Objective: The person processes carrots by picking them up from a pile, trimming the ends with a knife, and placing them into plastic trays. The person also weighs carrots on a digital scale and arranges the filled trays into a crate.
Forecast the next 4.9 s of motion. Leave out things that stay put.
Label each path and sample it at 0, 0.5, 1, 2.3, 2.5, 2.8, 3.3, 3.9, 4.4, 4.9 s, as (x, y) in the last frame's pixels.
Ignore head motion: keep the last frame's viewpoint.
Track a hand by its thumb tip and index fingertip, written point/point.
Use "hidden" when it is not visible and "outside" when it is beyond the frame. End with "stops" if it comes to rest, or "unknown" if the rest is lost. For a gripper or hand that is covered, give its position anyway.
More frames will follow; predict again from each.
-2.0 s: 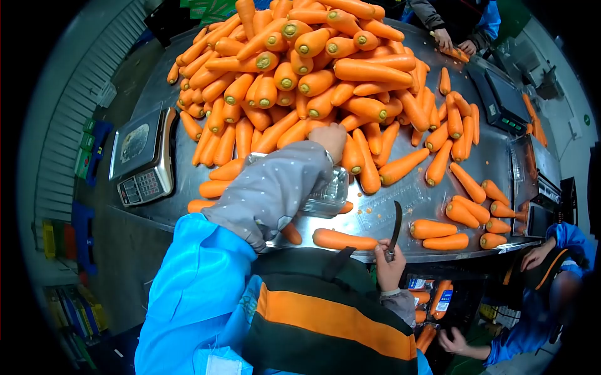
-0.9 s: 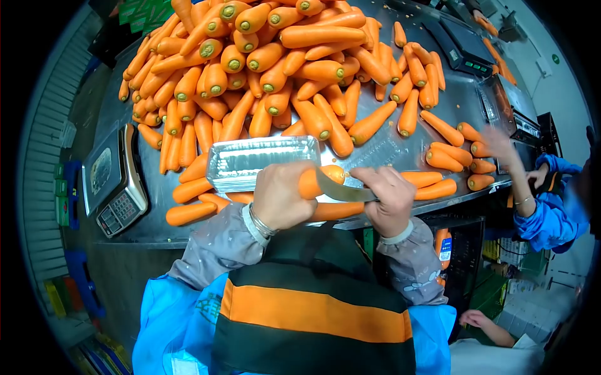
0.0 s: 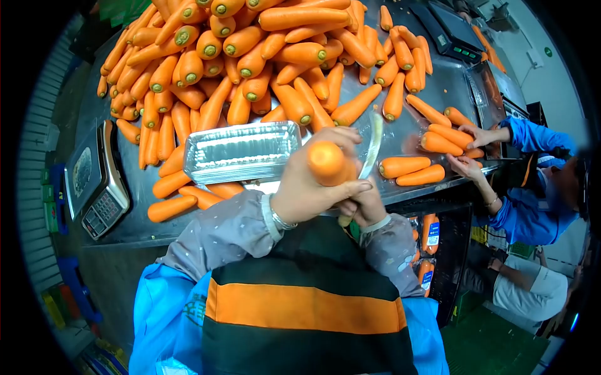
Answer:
curved knife: (370, 155) (384, 120) (374, 197) (427, 181) (418, 174) (416, 163) (469, 148) (351, 153) (332, 135) (400, 124)
thick carrot: (329, 163) (362, 146) (362, 137) (362, 137) (368, 131) (380, 136) (422, 130) stops
slender carrot: (316, 199) (318, 199) (315, 194) (371, 149) (365, 152) (374, 155) (422, 143) (412, 142) stops
clear plastic tray: (363, 152) (363, 152) (363, 152) (363, 152) (368, 143) (380, 146) (421, 136) (415, 137) stops
clear plastic tray: hidden hidden hidden hidden hidden hidden hidden hidden (242, 150) (348, 167)
clear tray with two carrots: (412, 171) (412, 171) (412, 171) (412, 171) (425, 170) (420, 170) (454, 164) (441, 166) stops
left hand: (364, 187)/(355, 146) (301, 206)/(303, 192) (314, 210)/(315, 198) (365, 174)/(364, 140) (358, 172)/(356, 135) (361, 172)/(371, 136) (416, 166)/(425, 139) (233, 172)/(237, 166) (226, 171)/(227, 168) (294, 200)/(295, 182)
right hand: (351, 183)/(342, 157) (385, 144)/(382, 126) (379, 197)/(372, 187) (399, 188)/(399, 185) (403, 183)/(412, 170) (407, 178)/(414, 160) (455, 157)/(461, 150) (344, 165)/(341, 157) (316, 157)/(313, 156) (376, 150)/(375, 147)

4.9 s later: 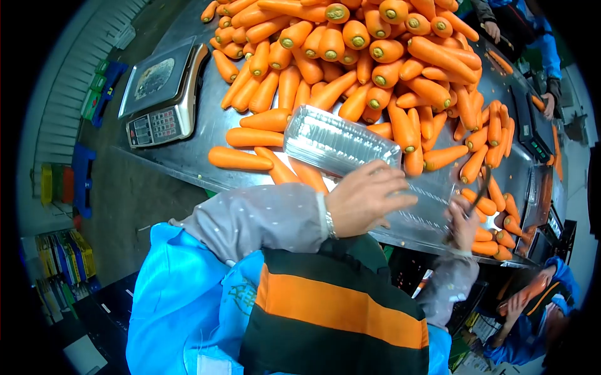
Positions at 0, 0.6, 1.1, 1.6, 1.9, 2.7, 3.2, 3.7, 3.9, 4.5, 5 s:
curved knife: (479, 193) (467, 208) (395, 179) (394, 162) (445, 201) hidden hidden (429, 214) stops
clear plastic tray: (420, 206) (414, 221) (414, 221) (414, 221) (414, 221) hidden hidden hidden hidden hidden hidden
tapered carrot: (332, 92) (330, 81) (343, 158) (350, 178) (383, 186) (402, 224) stops
left hand: (393, 216)/(406, 203) (315, 91)/(316, 74) (327, 177)/(330, 160) (332, 192)/(338, 178) (359, 199)/(373, 180) (384, 227)/(401, 213) (377, 225)/(398, 213) (375, 221)/(398, 212) stops
right hand: (452, 204)/(451, 202) (448, 220)/(453, 217) (412, 187)/(407, 172) (409, 185)/(404, 173) (411, 209)/(427, 182) (424, 230)/(429, 229) (414, 234)/(421, 228) (415, 233)/(417, 232) stops

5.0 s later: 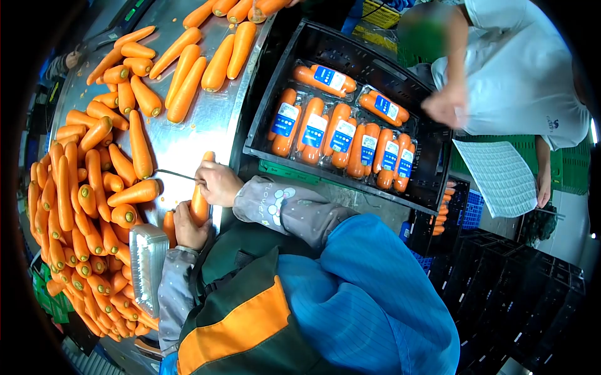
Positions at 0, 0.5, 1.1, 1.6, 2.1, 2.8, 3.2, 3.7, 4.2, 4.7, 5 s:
curved knife: (178, 175) (180, 176) (180, 176) (181, 176) (180, 177) (184, 177) (184, 178) (184, 179) (191, 174) (192, 136) (185, 170)
left hand: (206, 222)/(191, 203) (206, 222)/(191, 203) (206, 222)/(191, 203) (206, 222)/(191, 203) (206, 222)/(191, 204) (205, 222)/(190, 204) (205, 222)/(190, 204) (204, 222)/(191, 204) (207, 221)/(186, 200) (179, 235)/(168, 223) (140, 204)/(129, 192)
right hand: (202, 185)/(201, 181) (202, 185)/(201, 181) (202, 184)/(200, 180) (201, 184)/(200, 181) (201, 185)/(200, 181) (202, 186)/(199, 182) (201, 187)/(198, 182) (201, 188)/(199, 183) (198, 186)/(195, 180) (203, 160)/(199, 160) (195, 195)/(192, 193)

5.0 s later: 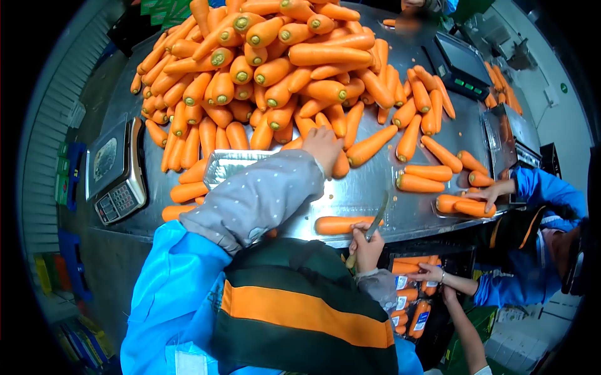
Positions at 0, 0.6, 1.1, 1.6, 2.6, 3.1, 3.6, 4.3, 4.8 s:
curved knife: (377, 217) (386, 224) (379, 227) (366, 223) (361, 233) (367, 188) (292, 209) (373, 204) (395, 210)
long carrot: hidden hidden hidden hidden outside (219, 164) (281, 212) (337, 189) (360, 212)
left hand: (331, 163)/(341, 148) (309, 82)/(317, 65) (312, 56)/(321, 32) (229, 58)/(212, 38) (258, 10)/(264, 0) (226, 201)/(238, 180) (267, 230)/(275, 212) (359, 227)/(355, 191) (317, 234)/(301, 213)
right hand: (356, 229)/(357, 226) (360, 238)/(354, 233) (354, 241)/(350, 237) (347, 236)/(343, 232) (340, 246)/(338, 242) (348, 198)/(344, 189) (320, 213)/(309, 206) (342, 233)/(355, 198) (382, 222)/(380, 202)

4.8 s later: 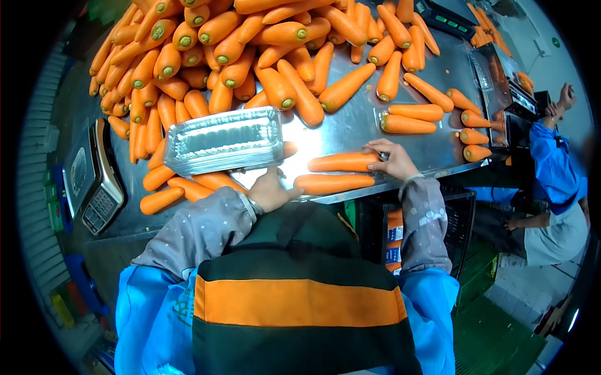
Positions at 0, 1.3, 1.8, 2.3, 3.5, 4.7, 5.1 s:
curved knife: (383, 156) (337, 126) (337, 150) (421, 152) (375, 166) (437, 144) (396, 137)
clear plastic tray: (340, 174) (447, 152) stops
tapered carrot: (334, 184) (445, 159) stops
long carrot: (344, 162) (447, 145) stops
clear plastic tray: hidden (228, 135) (308, 137) (357, 158) (357, 158) hidden (352, 163)
medium carrot: (159, 176) (159, 176) (159, 176) (163, 173) (343, 164) (311, 163) (311, 163)
plump carrot: (161, 200) (161, 200) (161, 200) (161, 200) (161, 200) (373, 133) (361, 150)
left hand: (298, 193)/(279, 172) (197, 165)/(197, 161) (261, 183)/(258, 182) (149, 187)/(144, 171) (325, 173)/(336, 155) (399, 169)/(389, 124) (324, 172)/(297, 155)
right hand: (370, 170)/(365, 149) (335, 151)/(334, 142) (334, 144)/(332, 133) (410, 158)/(418, 155) (364, 173)/(368, 158) (393, 178)/(400, 141) (386, 163)/(388, 144)

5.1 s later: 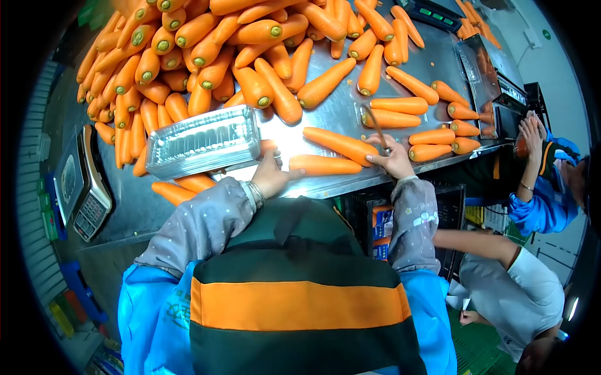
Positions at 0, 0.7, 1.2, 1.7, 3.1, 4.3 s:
curved knife: (377, 131) (389, 139) (463, 124) (421, 108) (367, 161) (184, 193)
clear plastic tray: (333, 159) (332, 158) (407, 131) (427, 133) (424, 149) (424, 149)
medium carrot: (325, 166) (327, 166) (404, 138) (431, 149) (424, 155) (424, 155)
plump carrot: (342, 146) (341, 148) (411, 121) (429, 122) (424, 140) (424, 140)
clear plastic tray: hidden hidden hidden hidden (339, 143) (328, 159)
short carrot: (141, 163) (141, 163) (141, 163) (141, 163) (144, 162) (186, 193)
left hand: (304, 170)/(277, 154) (311, 168)/(289, 158) (387, 141)/(367, 123) (326, 163)/(328, 141) (135, 150)/(157, 157) (195, 215)/(189, 192)
right hand: (368, 158)/(370, 139) (368, 153)/(377, 156) (450, 120)/(447, 126) (404, 112)/(406, 105) (367, 168)/(368, 165) (211, 178)/(194, 178)

